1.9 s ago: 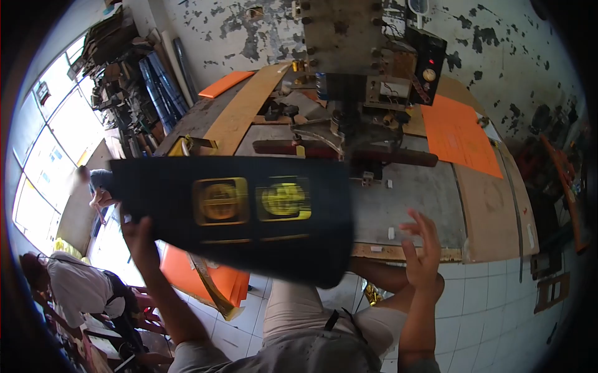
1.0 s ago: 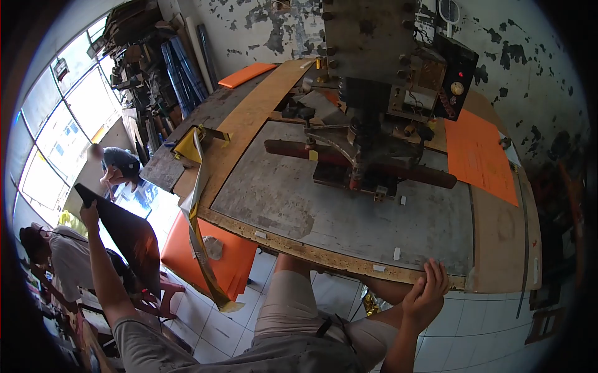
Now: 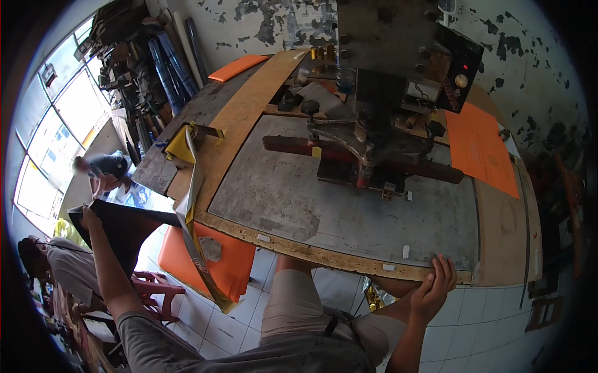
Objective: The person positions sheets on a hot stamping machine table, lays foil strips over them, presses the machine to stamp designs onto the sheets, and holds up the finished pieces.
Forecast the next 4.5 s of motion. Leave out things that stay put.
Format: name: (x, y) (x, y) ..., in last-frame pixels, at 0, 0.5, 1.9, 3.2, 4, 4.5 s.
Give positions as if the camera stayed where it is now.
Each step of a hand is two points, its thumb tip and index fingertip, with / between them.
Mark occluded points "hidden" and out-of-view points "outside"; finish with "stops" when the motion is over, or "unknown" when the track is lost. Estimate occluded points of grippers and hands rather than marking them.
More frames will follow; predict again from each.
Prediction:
black sheet with gold stamps: (121, 228) (127, 223) (129, 211) hidden hidden hidden
long metal ruler: (525, 231) (525, 231) (525, 231) (525, 231) (554, 219) (483, 129)
left hand: (84, 201)/(88, 207) (83, 193)/(87, 198) (84, 175)/(84, 179) (220, 246)/(213, 246) (308, 265)/(300, 246) (309, 265)/(296, 250)
right hand: (435, 274)/(437, 262) (436, 274)/(436, 263) (433, 277)/(438, 266) (493, 176)/(504, 165) (547, 284)/(551, 280) (491, 164)/(496, 156)

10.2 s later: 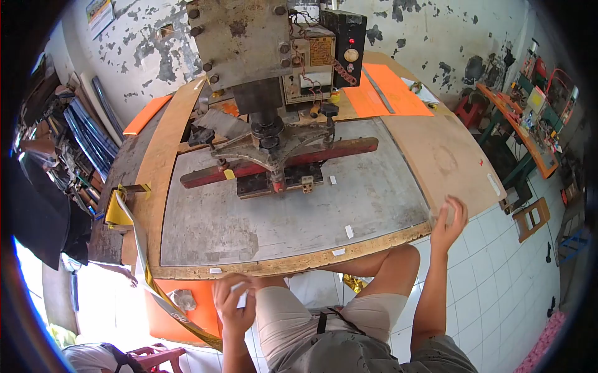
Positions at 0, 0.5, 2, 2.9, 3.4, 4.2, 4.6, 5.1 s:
crumpled white rag: (182, 300) (182, 300) (182, 300) (182, 297) (185, 296) (112, 171) (133, 175) (133, 175)
left hand: (252, 293)/(249, 287) (253, 281)/(221, 271) (247, 296)/(227, 290) (190, 299)/(172, 298) (192, 298)/(183, 298) (117, 224)/(102, 214) (226, 299)/(215, 295) (222, 307)/(211, 302)
right hand: (444, 202)/(446, 196) (354, 61)/(358, 53) (376, 88)/(380, 86) (335, 295)/(333, 283) (324, 301)/(320, 293) (331, 302)/(328, 295) (334, 303)/(331, 297) (310, 311)/(307, 305)

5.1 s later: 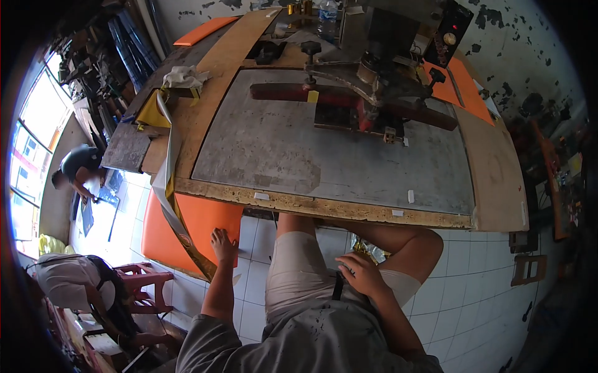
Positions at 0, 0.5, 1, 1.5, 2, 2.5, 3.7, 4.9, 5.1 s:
orange sheet with gold text: (192, 233) (192, 233) (188, 227) (184, 224) (230, 278) (381, 287) (350, 281) outside outside
left hand: (234, 241)/(225, 232) (232, 242)/(220, 233) (230, 242)/(220, 234) (213, 235)/(213, 232) (215, 253)/(211, 242) (220, 229)/(221, 217) (370, 332)/(398, 332) (189, 285)/(189, 255) (248, 336)/(252, 330)
right hand: (341, 268)/(339, 260) (306, 271)/(301, 263) (301, 268)/(297, 261) (266, 258)/(263, 247) (272, 277)/(255, 259) (472, 224)/(472, 203) (417, 260)/(413, 235) (490, 292)/(502, 260) (465, 335)/(468, 322)

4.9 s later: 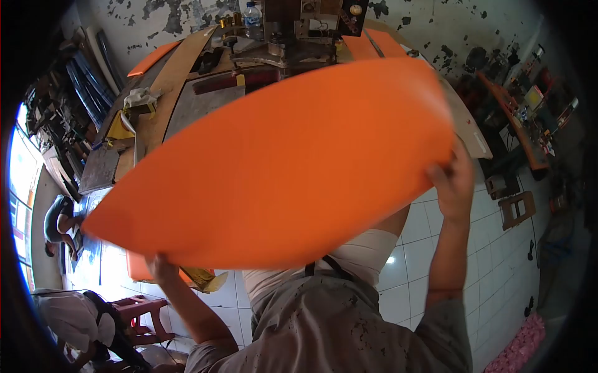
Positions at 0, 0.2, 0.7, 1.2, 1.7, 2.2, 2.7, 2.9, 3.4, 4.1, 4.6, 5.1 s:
orange sheet with gold text: (290, 168) (334, 271) (313, 267) (313, 256) (305, 269) (268, 152) (253, 121) (254, 119) (257, 118) (259, 112) stops
left hand: (161, 255)/(159, 231) (212, 284)/(217, 280) (238, 277)/(240, 275) (239, 278)/(237, 277) (188, 245)/(191, 241) (181, 158)/(176, 150) (179, 98)/(177, 96) (178, 96)/(175, 92) (180, 111)/(175, 97) (205, 148)/(201, 143) stops
right hand: (433, 167)/(434, 140) (447, 244)/(445, 232) (413, 271)/(405, 266) (407, 254)/(410, 239) (421, 237)/(416, 235) (361, 126)/(357, 117) (329, 83)/(322, 73) (321, 81)/(316, 70) (333, 95)/(330, 85) (339, 151)/(337, 139) stops

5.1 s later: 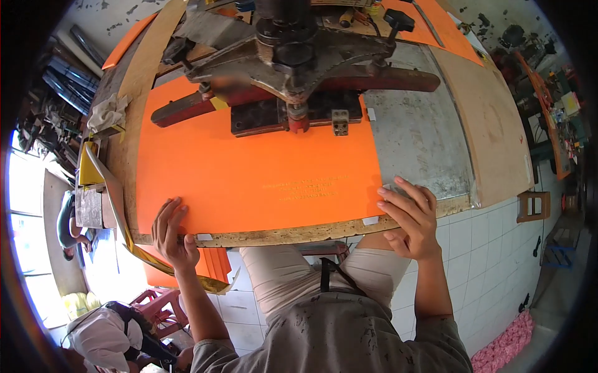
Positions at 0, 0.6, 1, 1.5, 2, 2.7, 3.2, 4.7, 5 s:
orange sheet with gold text: (257, 160) (245, 155) (248, 155) (249, 156) (250, 159) (258, 163) (256, 154) (233, 162) (233, 162)
gold foil strip: (123, 233) (123, 233) (123, 233) (123, 233) (123, 233) (123, 233) (123, 233) (134, 230) (140, 246)
left hand: (189, 231)/(183, 208) (195, 228)/(187, 211) (195, 227)/(187, 210) (195, 228)/(186, 209) (201, 233)/(191, 213) (203, 237)/(188, 212) (197, 231)/(186, 211) (169, 254)/(157, 255) (169, 285)/(169, 277)
right hand: (383, 231)/(382, 203) (377, 230)/(377, 201) (376, 232)/(378, 203) (375, 232)/(377, 202) (373, 233)/(377, 202) (397, 219)/(397, 193) (386, 210)/(383, 189) (368, 263)/(372, 258) (262, 305)/(249, 287)

